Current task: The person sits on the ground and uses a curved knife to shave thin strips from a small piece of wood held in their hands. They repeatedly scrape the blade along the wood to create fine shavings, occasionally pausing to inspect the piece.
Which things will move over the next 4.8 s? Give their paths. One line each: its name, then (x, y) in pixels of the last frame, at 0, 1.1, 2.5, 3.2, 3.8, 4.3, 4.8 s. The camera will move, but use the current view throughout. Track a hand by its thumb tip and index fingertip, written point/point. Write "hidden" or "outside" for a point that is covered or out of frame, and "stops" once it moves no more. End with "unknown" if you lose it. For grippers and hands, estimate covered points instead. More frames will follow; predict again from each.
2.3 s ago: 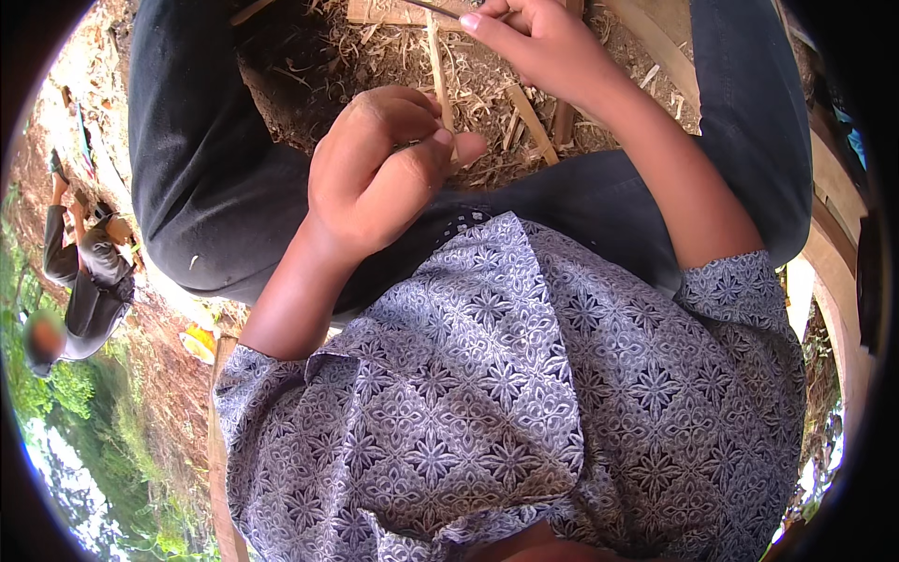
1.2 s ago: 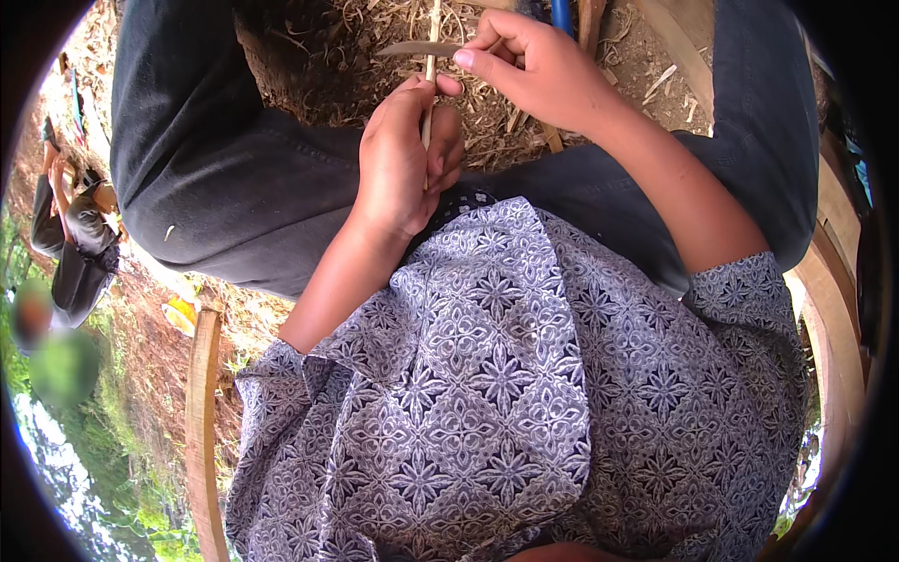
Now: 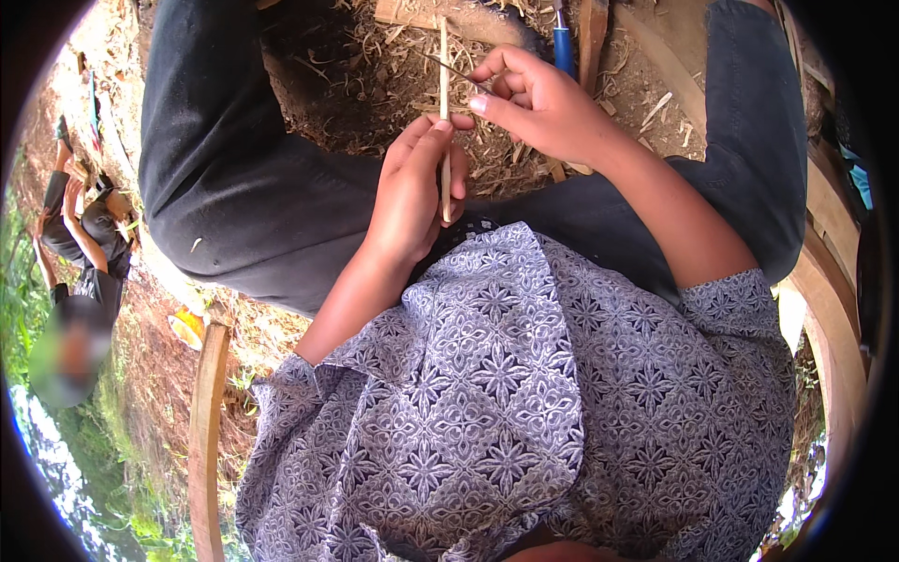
thin wooden stick: (444, 118) outside outside outside outside stops
curved knife: (472, 83) (446, 3) outside outside outside outside outside
left hand: (443, 120)/(466, 130) outside outside outside outside outside outside
right hand: (476, 101)/(477, 88) (457, 26)/(452, 0) outside outside outside outside outside

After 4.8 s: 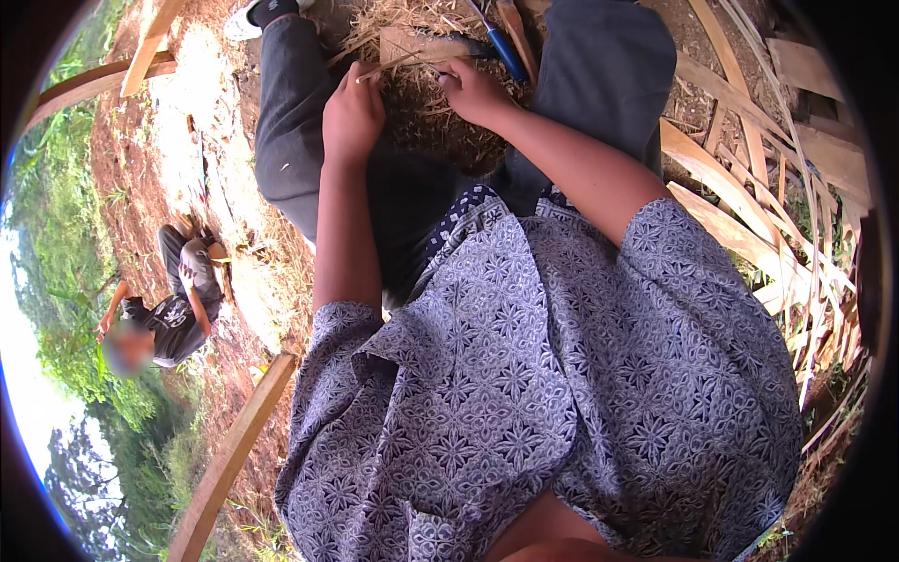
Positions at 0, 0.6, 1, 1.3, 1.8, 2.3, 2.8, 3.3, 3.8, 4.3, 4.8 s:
thin wooden stick: (386, 66) (383, 65) (383, 65) (386, 62) (387, 63) (382, 65) (381, 60) (394, 67) (409, 84) (407, 84) (417, 85)
curved knife: (435, 70) (433, 70) (424, 74) (454, 68) (434, 65) (430, 68) (421, 74) (435, 76) (433, 79) (426, 80) (434, 78)
left hand: (375, 79)/(373, 71) (373, 75)/(369, 74) (373, 72)/(370, 72) (375, 70)/(372, 72) (373, 71)/(370, 76) (371, 72)/(367, 75) (365, 66)/(363, 73) (389, 76)/(379, 89) (410, 105)/(399, 122) (409, 99)/(398, 114) (421, 98)/(409, 112)
right hand: (436, 81)/(435, 70) (436, 82)/(436, 72) (437, 85)/(434, 73) (453, 77)/(452, 64) (448, 81)/(443, 71) (444, 81)/(442, 70) (430, 85)/(428, 74) (443, 85)/(430, 72) (434, 86)/(436, 73) (431, 87)/(440, 82) (436, 79)/(448, 76)

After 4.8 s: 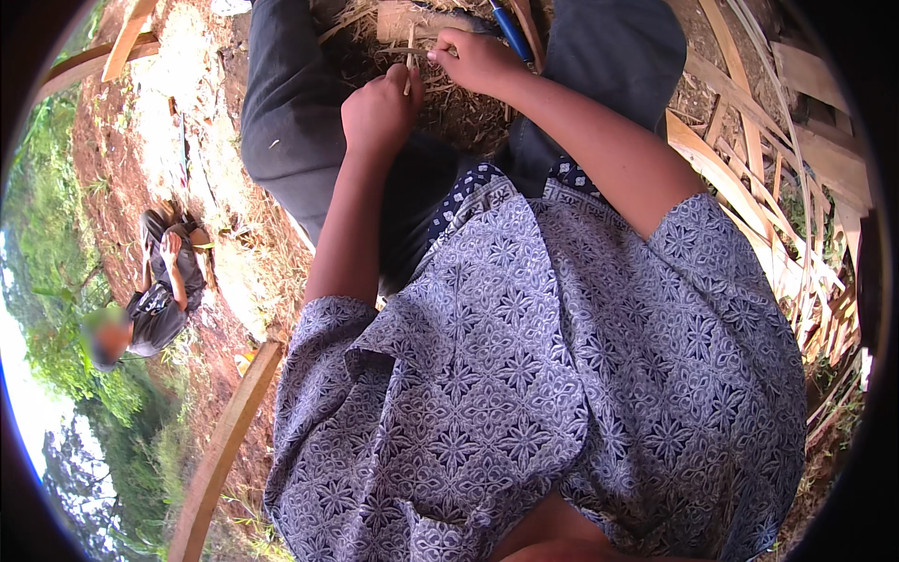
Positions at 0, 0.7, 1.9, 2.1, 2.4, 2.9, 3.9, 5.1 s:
curved knife: (427, 55) (427, 30) (430, 35) (435, 48) (428, 47) (428, 32) hidden (421, 45)
right hand: (429, 56)/(441, 53) (430, 33)/(441, 32) (436, 38)/(443, 38) (439, 48)/(448, 46) (437, 40)/(444, 38) (432, 30)/(444, 29) (434, 31)/(445, 31) (426, 36)/(415, 21)

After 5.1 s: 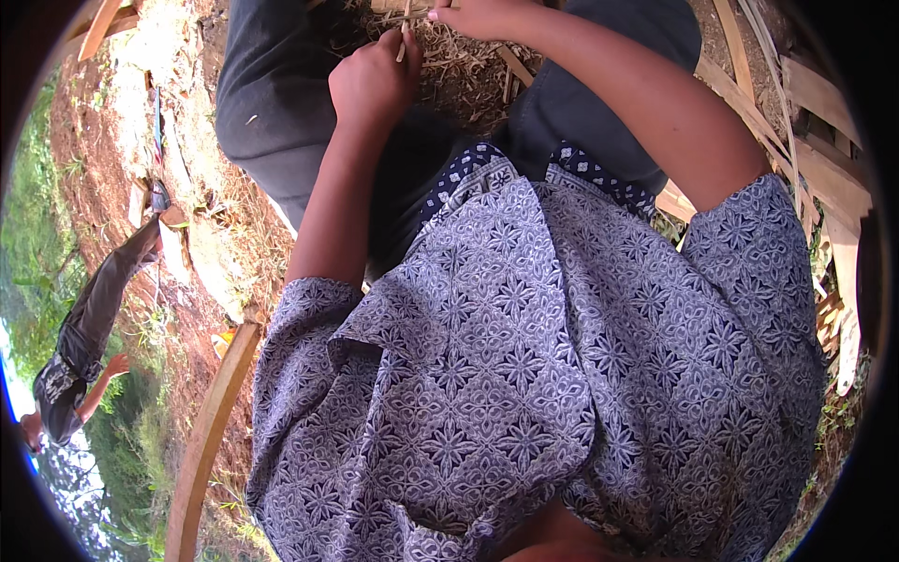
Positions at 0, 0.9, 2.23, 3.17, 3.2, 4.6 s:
right hand: (432, 7)/outside (435, 9)/(438, 5) (430, 3)/(438, 3) (435, 13)/(444, 10) stops

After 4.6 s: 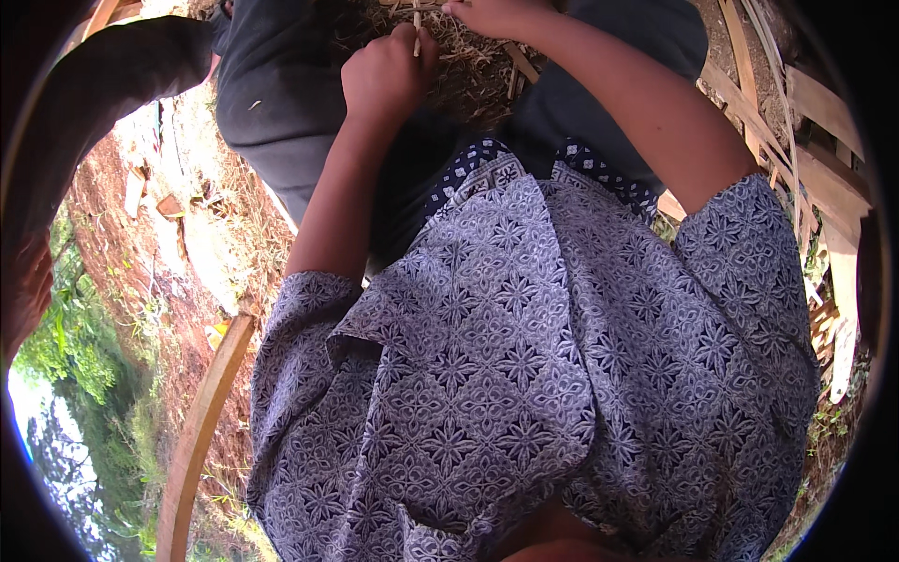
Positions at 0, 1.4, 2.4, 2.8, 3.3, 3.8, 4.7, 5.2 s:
thin wooden stick: (417, 22) (421, 25) (418, 26) (417, 26) (417, 26) (421, 23) (406, 18) (391, 13)
curved knife: (440, 8) hidden hidden hidden hidden outside stops
left hand: (426, 36)/(411, 48) (432, 38)/(416, 48) (432, 37)/(415, 48) (425, 33)/(410, 43) (426, 35)/(410, 44) (429, 33)/(413, 51) (410, 19)/(404, 37) (388, 14)/(389, 37)
right hand: (448, 6)/(458, 3) outside (449, 1)/outside outside outside outside outside outside

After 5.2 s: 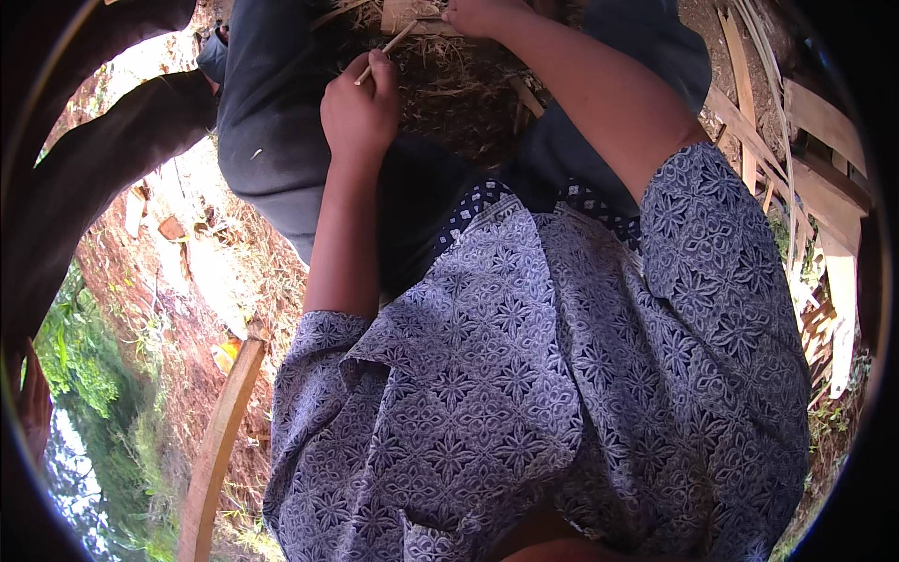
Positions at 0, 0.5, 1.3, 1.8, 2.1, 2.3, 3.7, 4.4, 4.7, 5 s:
curved knife: (440, 17) (430, 33) (429, 35) (419, 36) (425, 41) (430, 36) (422, 43) (395, 48) (402, 48) (429, 34)
left hand: (381, 52)/(384, 74) (387, 52)/(384, 73) (387, 46)/(375, 70) (392, 55)/(362, 75) (394, 64)/(371, 84) (389, 63)/(370, 85) (402, 66)/(387, 74) (402, 73)/(389, 83) (399, 73)/(387, 82) (385, 70)/(376, 87)
right hand: (452, 14)/(464, 11) (434, 33)/(429, 13) (436, 36)/(436, 24) (424, 36)/(438, 36) (434, 40)/(445, 39) (432, 41)/(450, 40) (437, 38)/(444, 35) (406, 50)/(419, 46) (421, 43)/(431, 40) (433, 39)/(446, 36)

